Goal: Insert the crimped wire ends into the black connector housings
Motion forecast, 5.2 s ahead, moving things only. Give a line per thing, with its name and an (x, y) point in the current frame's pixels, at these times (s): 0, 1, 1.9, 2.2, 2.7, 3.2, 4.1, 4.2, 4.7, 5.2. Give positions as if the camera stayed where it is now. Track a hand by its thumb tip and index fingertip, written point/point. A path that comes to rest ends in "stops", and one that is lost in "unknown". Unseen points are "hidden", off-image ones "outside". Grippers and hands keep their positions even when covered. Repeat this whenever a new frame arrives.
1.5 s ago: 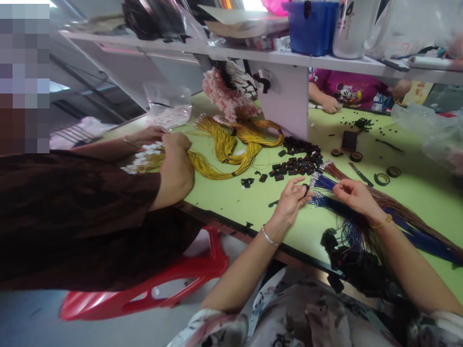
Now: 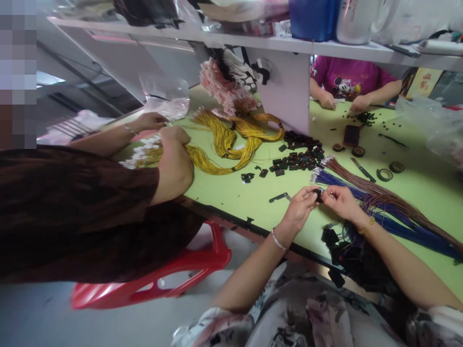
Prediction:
brown crimped wire: (343, 201) (335, 213) (338, 218) (339, 219) (340, 220) stops
blue crimped wire: hidden (345, 195) (349, 213) (350, 214) (351, 220) (350, 220) (350, 223) stops
right hand: (324, 198)/(326, 203) (318, 184)/(318, 185) (329, 199)/(334, 204) (329, 200)/(333, 206) (325, 200)/(332, 206) (327, 199)/(330, 204) (323, 200)/(328, 206) (323, 198)/(326, 201) (327, 195)/(329, 201) (329, 200)/(331, 207)

